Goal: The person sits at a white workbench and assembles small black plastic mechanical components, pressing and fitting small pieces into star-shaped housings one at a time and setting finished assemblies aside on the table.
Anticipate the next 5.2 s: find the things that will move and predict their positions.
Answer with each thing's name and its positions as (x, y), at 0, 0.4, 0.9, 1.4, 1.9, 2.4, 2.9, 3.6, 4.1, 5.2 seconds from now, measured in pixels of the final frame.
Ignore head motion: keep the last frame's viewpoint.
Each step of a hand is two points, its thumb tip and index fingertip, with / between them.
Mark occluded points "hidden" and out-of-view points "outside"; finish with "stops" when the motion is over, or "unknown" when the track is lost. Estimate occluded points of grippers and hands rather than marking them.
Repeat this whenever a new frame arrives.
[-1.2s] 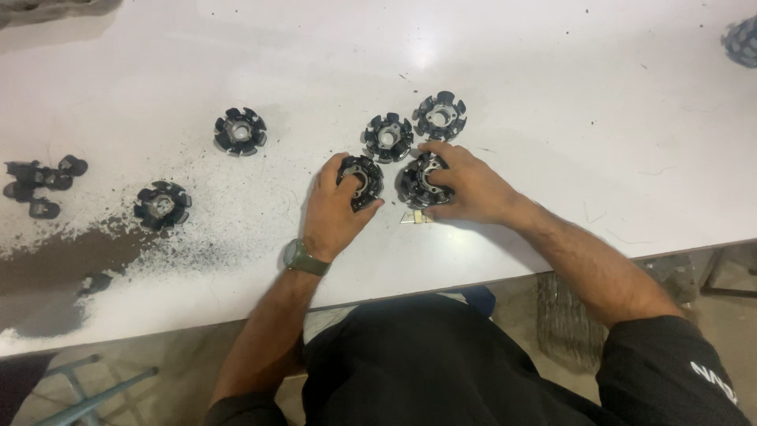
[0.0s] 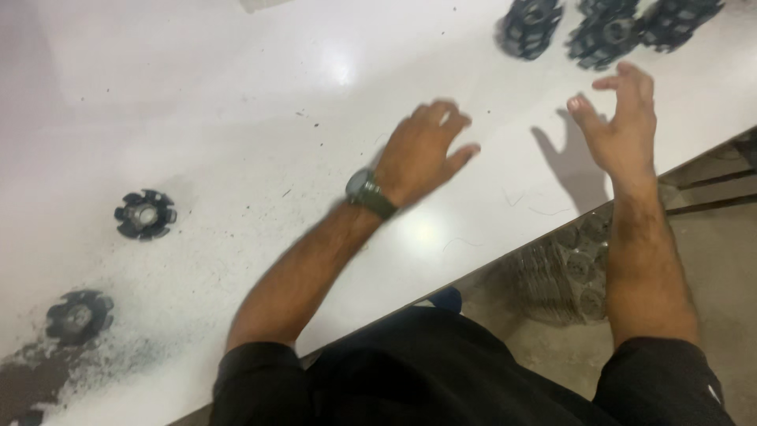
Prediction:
black star-shaped housing: (145, 215) (145, 215) (145, 215) (145, 215) (132, 214) (271, 260) (346, 307) (350, 300) stops
black star-shaped housing: (79, 317) (79, 317) (79, 317) (79, 317) (79, 317) (79, 317) (134, 297) (167, 292) stops
small blade with yellow tape: hidden hidden (180, 407) (247, 315) (323, 262) (366, 246) (383, 248) (393, 257) (372, 294) (368, 302)
left hand: (479, 156)/(469, 126) (362, 242)/(360, 228) (190, 413)/(174, 415) (247, 328)/(242, 322) (141, 215)/(46, 215) (272, 285)/(228, 222) (194, 279)/(97, 264) (363, 324)/(350, 299) (342, 311)/(335, 300) (351, 305)/(343, 298)
right hand: (551, 89)/(586, 74) (449, 242)/(478, 180) (204, 300)/(200, 221) outside (344, 269)/(339, 250) (364, 250)/(368, 242) (383, 253)/(391, 240) (397, 264)/(397, 253) (365, 294)/(365, 286) (362, 302)/(360, 296)

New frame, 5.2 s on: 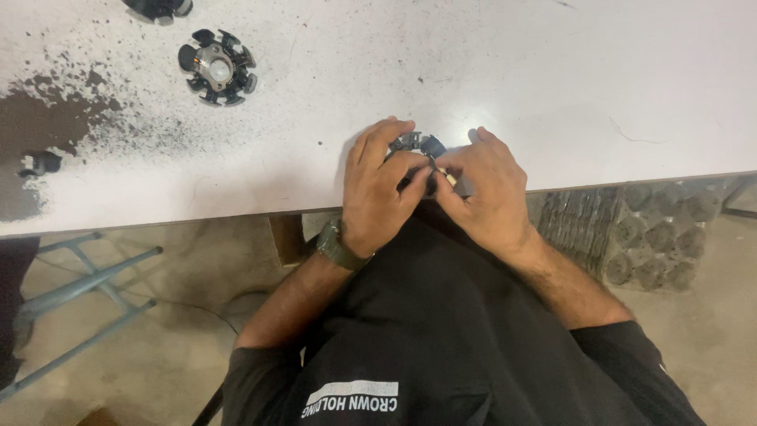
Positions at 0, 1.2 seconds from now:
left hand: (424, 171)/(420, 160) (393, 155)/(384, 147)
right hand: (439, 173)/(444, 164) (450, 165)/(457, 154)

